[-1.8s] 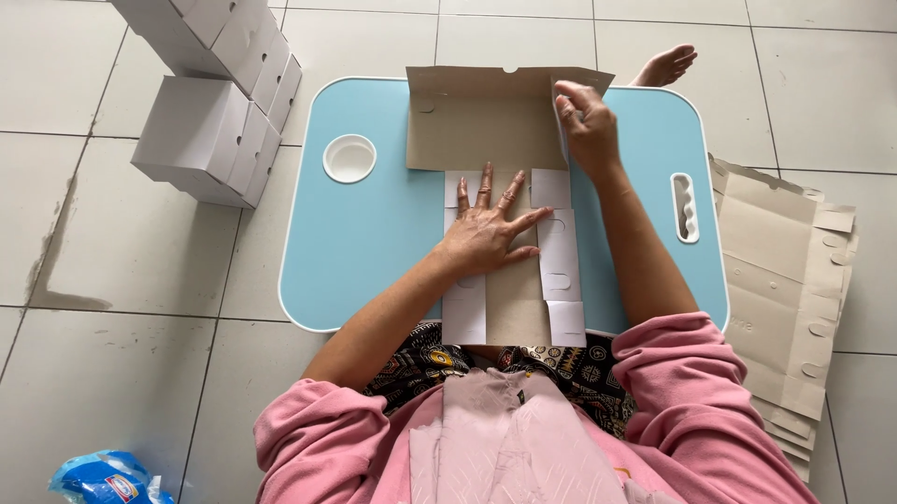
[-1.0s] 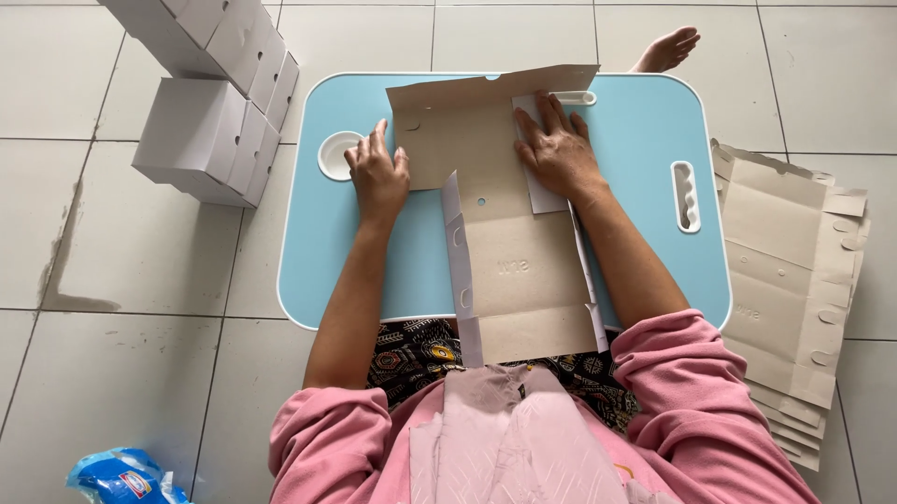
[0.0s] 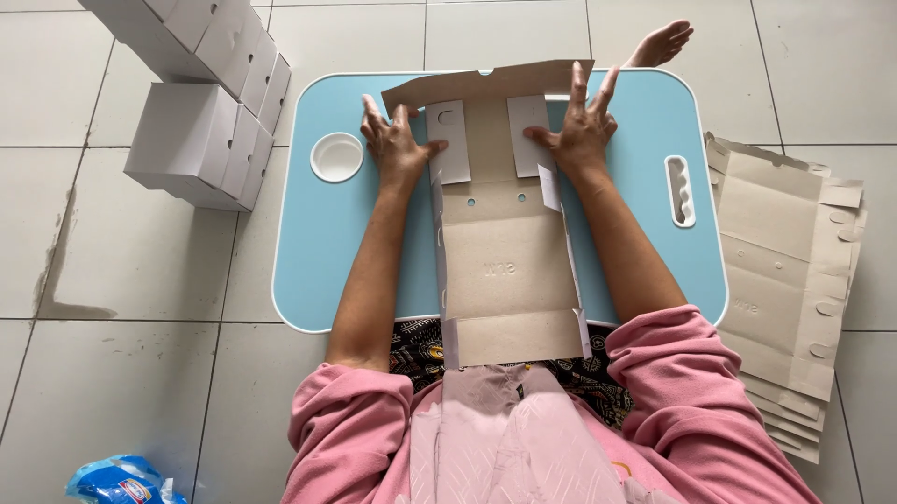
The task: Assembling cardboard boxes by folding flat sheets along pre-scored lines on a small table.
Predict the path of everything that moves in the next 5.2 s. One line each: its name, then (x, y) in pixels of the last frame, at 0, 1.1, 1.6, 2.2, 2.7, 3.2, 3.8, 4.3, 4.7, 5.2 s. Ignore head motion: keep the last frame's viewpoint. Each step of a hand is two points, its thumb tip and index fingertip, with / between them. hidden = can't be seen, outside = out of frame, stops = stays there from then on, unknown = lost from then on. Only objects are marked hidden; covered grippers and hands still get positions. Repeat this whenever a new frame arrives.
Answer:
left hand: (450, 146)/(415, 118) (470, 132)/(443, 101) (426, 199)/(414, 160) (493, 304)/(473, 253) (417, 170)/(386, 135) (460, 123)/(432, 86) (467, 129)/(443, 94) (438, 162)/(428, 128) (467, 212)/(447, 168) (467, 212)/(446, 170)
right hand: (517, 130)/(579, 60) (507, 131)/(524, 94) (596, 187)/(579, 152) (517, 317)/(530, 262) (613, 147)/(615, 126) (510, 93)/(528, 63) (550, 125)/(541, 105) (503, 184)/(518, 138) (512, 180)/(521, 143) (545, 243)/(539, 210)

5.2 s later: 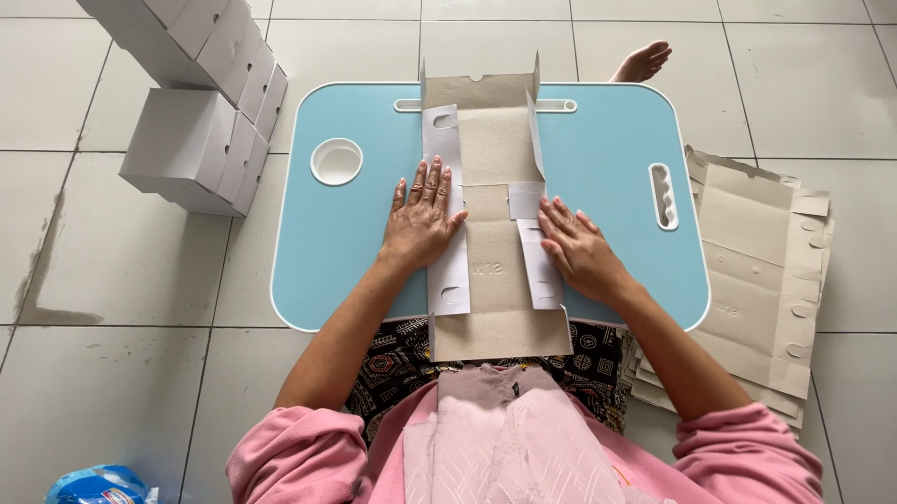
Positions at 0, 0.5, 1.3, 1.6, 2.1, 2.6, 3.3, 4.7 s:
foldable cardboard box: (488, 214) (485, 218) (480, 222) (478, 222) (482, 201) (481, 200) (476, 199) (467, 207)
left hand: (466, 212)/(447, 173) (459, 216)/(441, 179) (444, 336)/(444, 294) (415, 345)/(412, 314) (440, 337)/(456, 297) (467, 348)/(450, 316) (453, 319)/(448, 293) (405, 295)/(408, 266)
right hand: (542, 243)/(536, 212) (542, 344)/(544, 296) (538, 337)/(546, 292) (538, 336)/(550, 291) (522, 317)/(536, 274) (537, 342)/(538, 307) (545, 323)/(540, 299) (542, 276)/(562, 297)

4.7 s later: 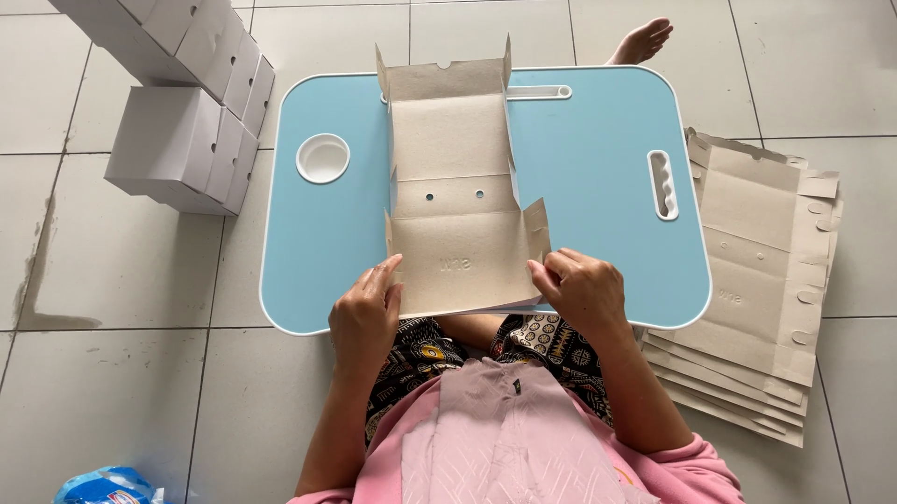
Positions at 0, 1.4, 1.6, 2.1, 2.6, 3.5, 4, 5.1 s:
foldable cardboard box: (457, 196) (440, 186) (442, 188) (440, 189) (440, 190) (442, 191) (443, 191) (492, 191)
left hand: (396, 288)/(398, 258) (491, 299)/(495, 275) (491, 299)/(498, 277) (494, 302)/(503, 286) (499, 304)/(511, 288) (504, 305)/(516, 287) (506, 309)/(517, 282) (455, 284)/(455, 253)
right hand: (535, 264)/(555, 285) (512, 288)/(513, 276) (511, 289)/(510, 274) (503, 291)/(501, 276) (504, 287)/(503, 278) (522, 279)/(505, 262) (518, 276)/(498, 263) (559, 263)/(555, 255)

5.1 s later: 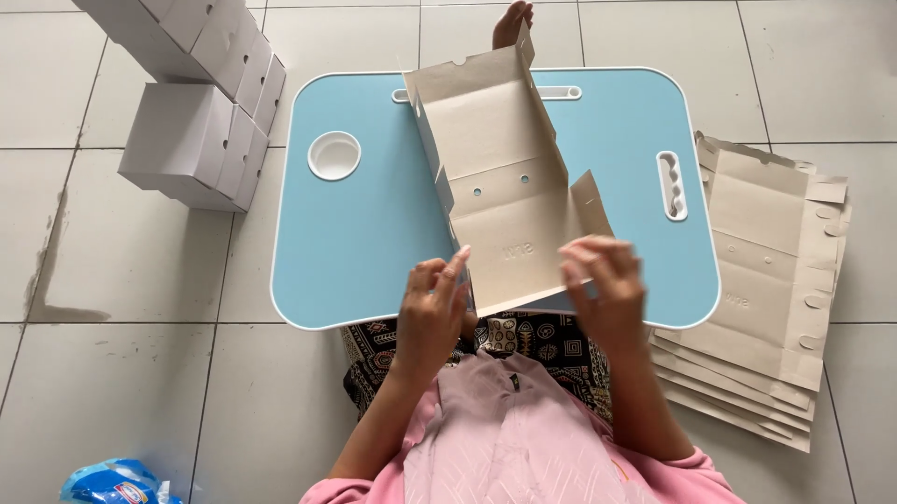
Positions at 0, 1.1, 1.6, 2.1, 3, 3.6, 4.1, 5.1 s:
foldable cardboard box: (503, 189) (512, 187) (509, 187) (511, 187) (503, 188) (481, 186) (476, 176) (469, 150)
left hand: (463, 281)/(465, 250) (481, 302)/(469, 281) (488, 298)/(464, 281) (489, 299)/(465, 281) (475, 292)/(466, 287) (441, 208)/(442, 192) (524, 149)/(534, 133) (526, 156)/(531, 141)
right hand: (568, 262)/(564, 254) (496, 305)/(489, 284) (492, 308)/(486, 287) (489, 306)/(485, 286) (473, 317)/(471, 297) (586, 204)/(597, 223) (549, 190)/(556, 227) (544, 153)/(544, 162)

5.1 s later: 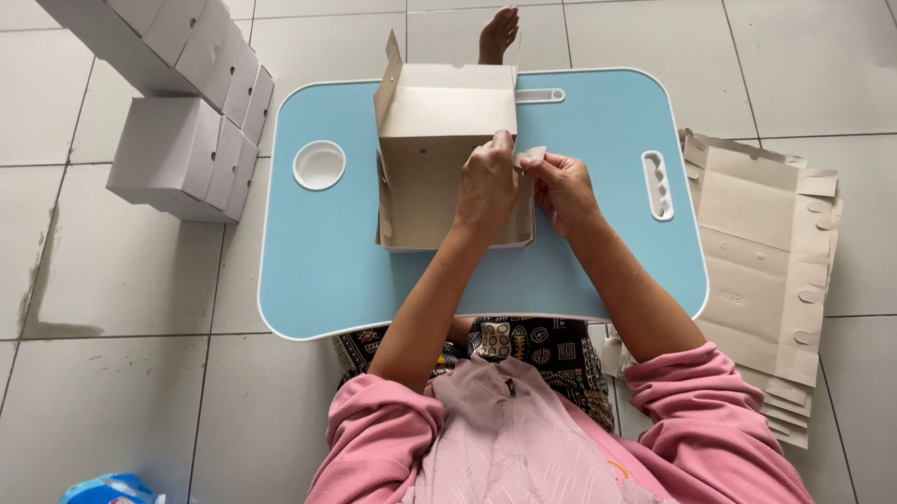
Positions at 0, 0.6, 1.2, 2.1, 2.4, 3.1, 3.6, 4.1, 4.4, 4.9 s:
foldable cardboard box: (450, 157) (454, 150) (448, 146) (489, 148) (500, 138) (508, 136) (508, 137) (509, 136) (509, 137) (504, 131)
left hand: (507, 161)/(511, 146) (509, 160)/(515, 143) (500, 172)/(510, 156) (426, 159)/(413, 153) (445, 163)/(427, 143) (439, 166)/(433, 147) (438, 175)/(452, 156) (439, 175)/(452, 160) (441, 173)/(454, 159) (440, 158)/(424, 140)
right hand: (524, 158)/(525, 166) (520, 160)/(523, 167) (535, 147)/(532, 154) (551, 121)/(548, 108) (456, 165)/(446, 157) (472, 161)/(455, 154) (469, 170)/(453, 156) (469, 172)/(457, 159) (467, 174)/(457, 160) (462, 169)/(451, 157)

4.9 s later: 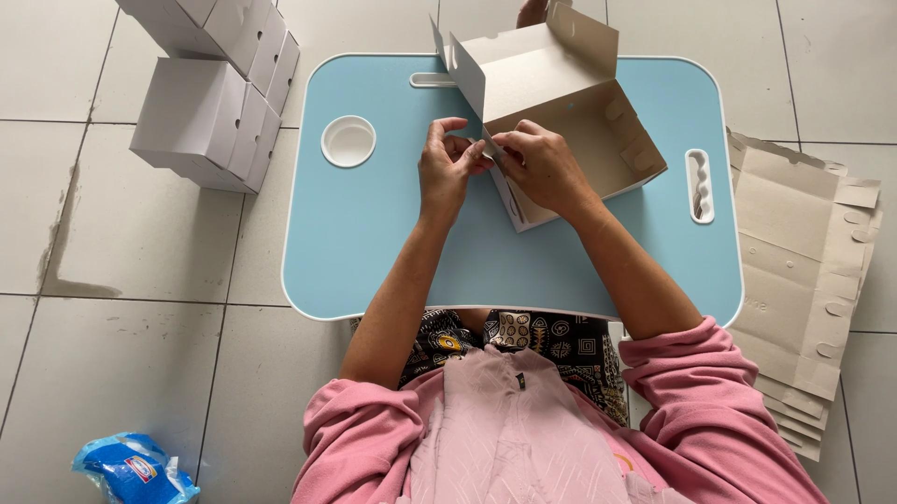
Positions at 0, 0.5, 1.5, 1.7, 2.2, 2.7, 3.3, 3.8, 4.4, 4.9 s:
foldable cardboard box: (552, 118) (538, 140) (534, 147) (543, 145) (519, 150) (494, 145) (504, 120) (514, 120) (503, 118) (559, 131)
left hand: (479, 142)/(463, 123) (445, 123)/(443, 112) (475, 136)/(484, 124) (478, 146)/(490, 137) (501, 206)/(481, 224) (568, 165)/(598, 151) (564, 133)/(569, 119) (582, 136)/(582, 133) (586, 132)/(589, 120) (540, 152)/(553, 135)
right hand: (501, 156)/(491, 142) (530, 146)/(503, 125) (583, 122)/(602, 101) (584, 128)/(654, 76) (545, 145)/(618, 95) (542, 155)/(574, 136) (601, 134)/(598, 122) (600, 134)/(603, 126) (591, 147)/(595, 121) (660, 99)/(657, 106)

